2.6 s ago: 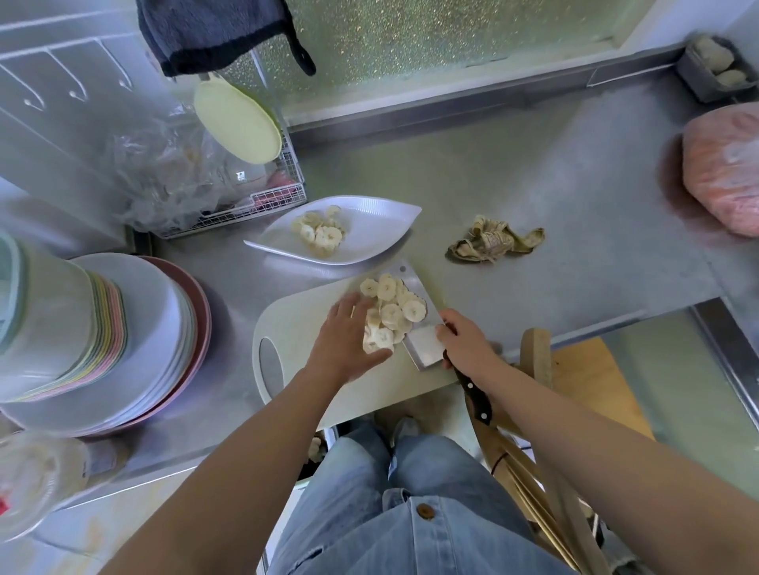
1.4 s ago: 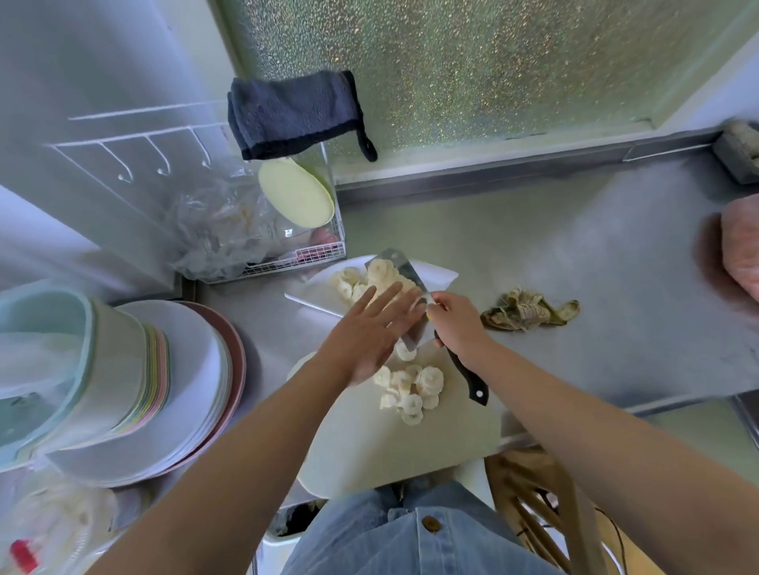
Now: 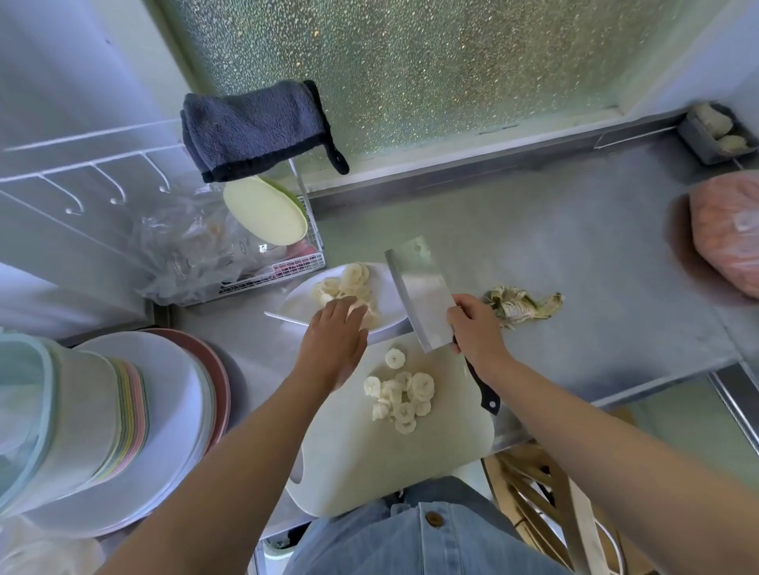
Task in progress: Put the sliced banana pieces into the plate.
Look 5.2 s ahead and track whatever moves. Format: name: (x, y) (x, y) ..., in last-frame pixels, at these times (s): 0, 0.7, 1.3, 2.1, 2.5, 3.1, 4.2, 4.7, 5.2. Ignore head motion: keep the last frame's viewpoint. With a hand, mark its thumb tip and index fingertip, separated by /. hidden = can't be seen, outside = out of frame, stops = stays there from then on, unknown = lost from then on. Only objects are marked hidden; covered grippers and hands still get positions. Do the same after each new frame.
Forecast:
cleaver with black handle: (429, 311) (468, 400) (443, 418) (419, 320) (419, 312) (417, 308) (430, 328) (452, 345) (502, 411)
banana slices: (398, 394) (398, 394) (400, 392) (381, 286) (371, 283) (377, 272) (348, 291) stops
left hand: (363, 329)/(362, 307) (386, 418)/(359, 387) (388, 419)/(365, 389) (404, 346)/(405, 318) (371, 333)/(361, 320) (369, 336)/(365, 323) (384, 303)/(382, 271) (372, 358)/(374, 350) (385, 420)/(360, 390)
right hand: (455, 313)/(442, 315) (493, 405)/(482, 403) (463, 410)/(463, 423) (432, 319)/(423, 322) (437, 313)/(435, 320) (439, 306)/(431, 311) (453, 321)/(447, 330) (475, 349)/(465, 352) (522, 417)/(509, 408)

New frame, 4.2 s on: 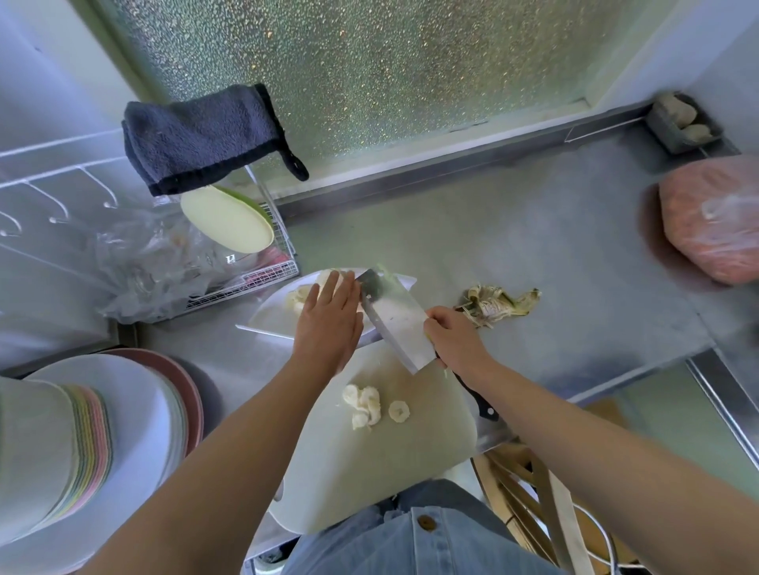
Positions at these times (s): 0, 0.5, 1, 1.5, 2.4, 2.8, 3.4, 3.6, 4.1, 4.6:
cleaver with black handle: (407, 332) (430, 348) (483, 413) (466, 424) (401, 435) (410, 407) (394, 326) (398, 320) (413, 328) (424, 345)
banana slices: (308, 296) (308, 296) (308, 296) (308, 296) (363, 396) (375, 363) (349, 290) (327, 297) stops
left hand: (359, 309)/(356, 276) (349, 367)/(351, 358) (366, 429)/(339, 400) (368, 441)/(342, 407) (353, 431)/(344, 400) (360, 405)/(349, 383) (377, 347)/(384, 311) (356, 345)/(362, 319) (372, 324)/(366, 295) (361, 336)/(358, 299)
right hand: (430, 324)/(424, 333) (453, 352)/(443, 355) (503, 417)/(490, 409) (487, 431)/(477, 435) (421, 431)/(417, 440) (433, 405)/(428, 408) (408, 328)/(400, 332) (419, 321)/(408, 325) (440, 329)/(432, 334) (453, 348)/(451, 354)

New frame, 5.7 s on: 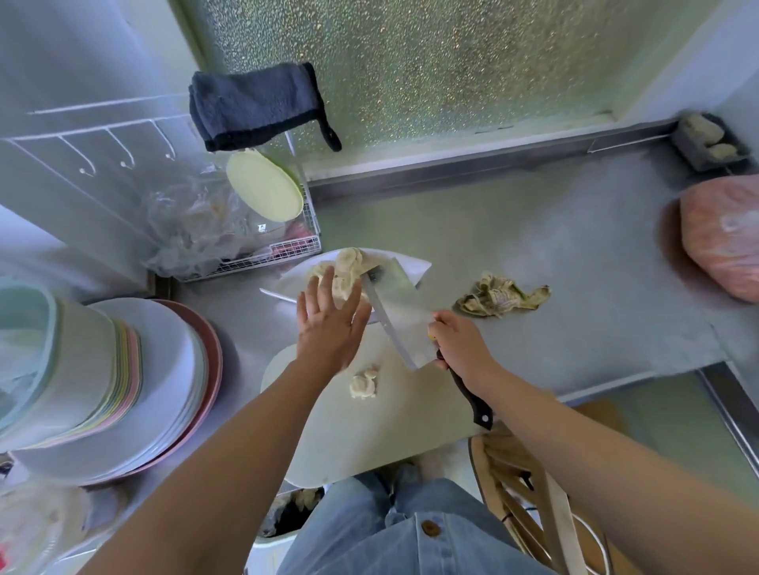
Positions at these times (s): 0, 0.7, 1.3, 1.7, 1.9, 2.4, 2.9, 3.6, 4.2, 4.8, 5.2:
cleaver with black handle: (409, 326) (382, 313) (392, 305) (411, 347) (418, 378) (393, 401) (381, 395) (388, 311) (389, 303) (431, 369) (420, 383)
left hand: (366, 301)/(358, 277) (272, 280)/(328, 280) (299, 263)/(336, 274) (329, 339)/(333, 333) (330, 386)/(330, 374) (335, 416)/(318, 384) (325, 407)/(319, 385) (364, 310)/(369, 283) (352, 285)/(347, 261) (359, 373)/(353, 352) (348, 391)/(339, 363)
right hand: (439, 332)/(443, 337) (408, 307)/(400, 313) (418, 306)/(413, 313) (440, 349)/(447, 362) (448, 380)/(450, 394) (419, 402)/(422, 413) (406, 395)/(409, 403) (410, 315)/(406, 321) (414, 306)/(411, 310) (458, 375)/(461, 388) (445, 385)/(444, 398)

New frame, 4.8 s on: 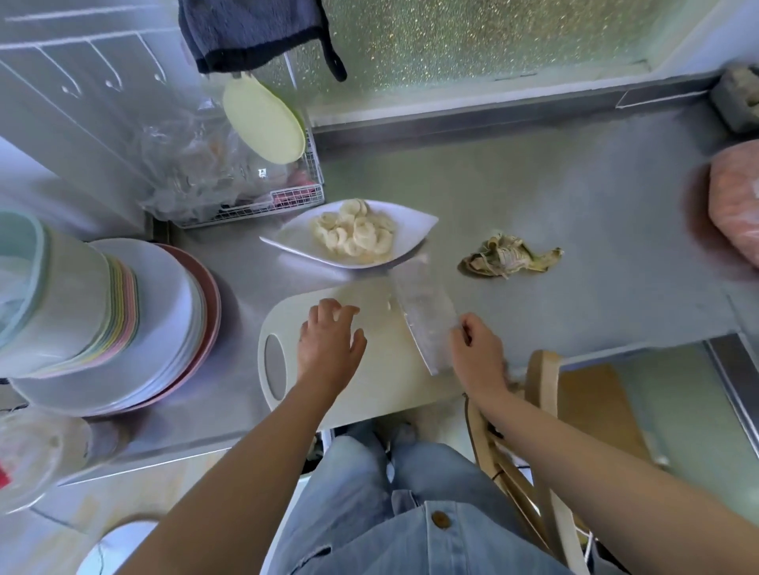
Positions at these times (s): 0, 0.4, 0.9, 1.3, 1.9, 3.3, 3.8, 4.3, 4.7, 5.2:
cleaver with black handle: (432, 325) (419, 338) (413, 352) (417, 348) (420, 349) (376, 361) (389, 294) (409, 256) (400, 246) (395, 245)
pale cutting board: (365, 352) (365, 352) (365, 352) (365, 352) (362, 353) (380, 334) stops
left hand: (358, 326)/(353, 306) (346, 343)/(339, 316) (317, 374)/(308, 351) (326, 394)/(299, 360) (318, 440)/(302, 411) (315, 396)/(326, 360) (357, 298)/(373, 278) (360, 224)/(366, 208) (285, 204)/(327, 215) (269, 232)/(342, 210)
right hand: (459, 332)/(462, 344) (445, 342)/(444, 354) (440, 353)/(443, 367) (441, 346)/(442, 360) (441, 350)/(436, 358) (395, 367)/(392, 369) (415, 308)/(408, 304) (437, 270)/(434, 268) (432, 254)/(435, 256) (423, 247)/(422, 257)

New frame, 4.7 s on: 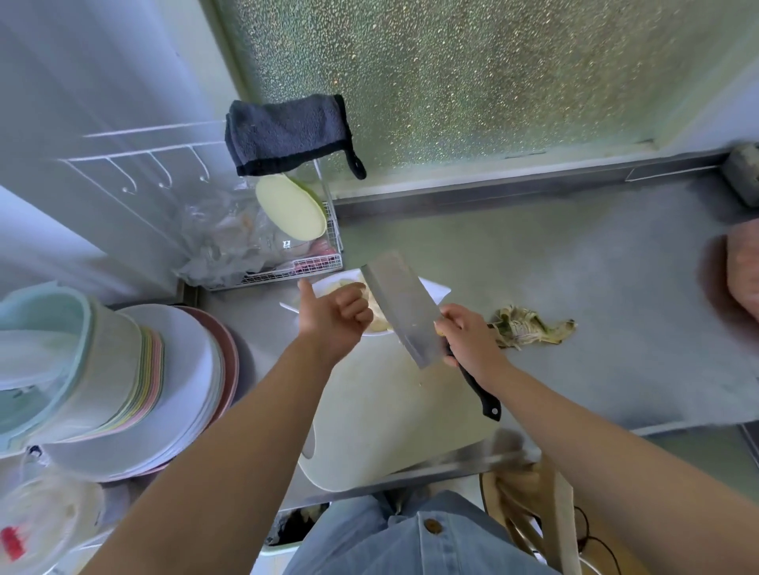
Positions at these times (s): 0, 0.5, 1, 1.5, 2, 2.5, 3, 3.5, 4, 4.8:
cleaver with black handle: (412, 320) (408, 318) (393, 324) (409, 322) (405, 362) (443, 345) (446, 345) (425, 314) (368, 341) (333, 346)
left hand: (305, 279)/(343, 291) (288, 303)/(358, 284) (282, 304)/(327, 297) (309, 282)/(346, 293) (334, 335)/(327, 313) (337, 339)/(338, 316) (347, 333)/(344, 318) (380, 321)/(389, 324) (348, 335)/(363, 339) (315, 325)/(309, 333)
right hand: (443, 328)/(446, 333) (434, 321)/(434, 331) (421, 326)/(418, 333) (433, 329)/(433, 338) (431, 364)/(426, 370) (464, 353)/(466, 361) (469, 352)/(468, 360) (444, 343)/(431, 334) (384, 335)/(367, 306) (341, 300)/(335, 285)

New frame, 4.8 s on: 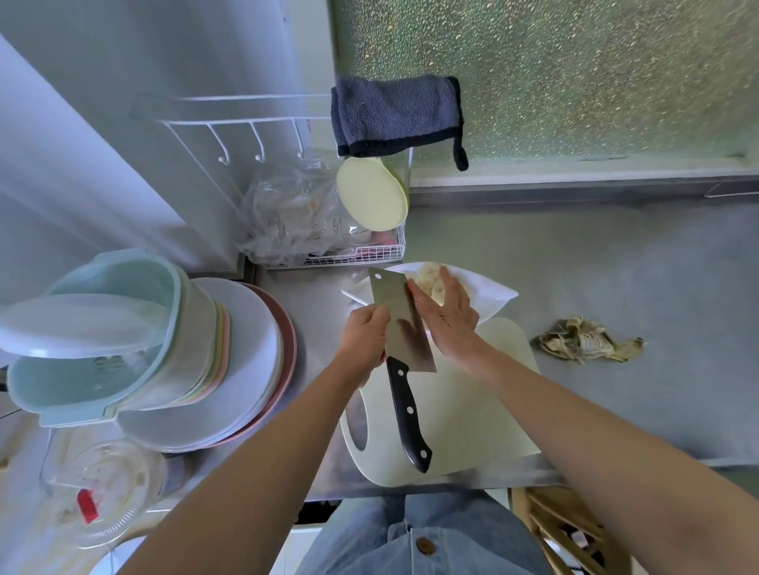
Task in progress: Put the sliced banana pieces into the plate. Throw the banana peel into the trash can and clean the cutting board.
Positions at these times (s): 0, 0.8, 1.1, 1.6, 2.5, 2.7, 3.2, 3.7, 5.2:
cleaver with black handle: (401, 341) (378, 333) (382, 331) (378, 334) (500, 292) (581, 284) (697, 353) (682, 366) (689, 367)
banana peel: (585, 341) (585, 341) (585, 341) (585, 341) (585, 341) (585, 341) (585, 341) (585, 341) (553, 310)
left hand: (382, 318)/(380, 325) (353, 317)/(349, 326) (355, 317)/(353, 324) (352, 321)/(354, 328) (441, 295)/(449, 288) (476, 311)/(488, 306) (529, 340)/(530, 329) (552, 353)/(558, 340) (517, 308)/(511, 295)
right hand: (414, 294)/(415, 280) (418, 362)/(404, 311) (443, 375)/(427, 330) (430, 367)/(414, 319) (502, 335)/(506, 333) (573, 321)/(582, 329) (676, 373)/(683, 377) (645, 390)/(659, 394) (576, 303)/(572, 304)

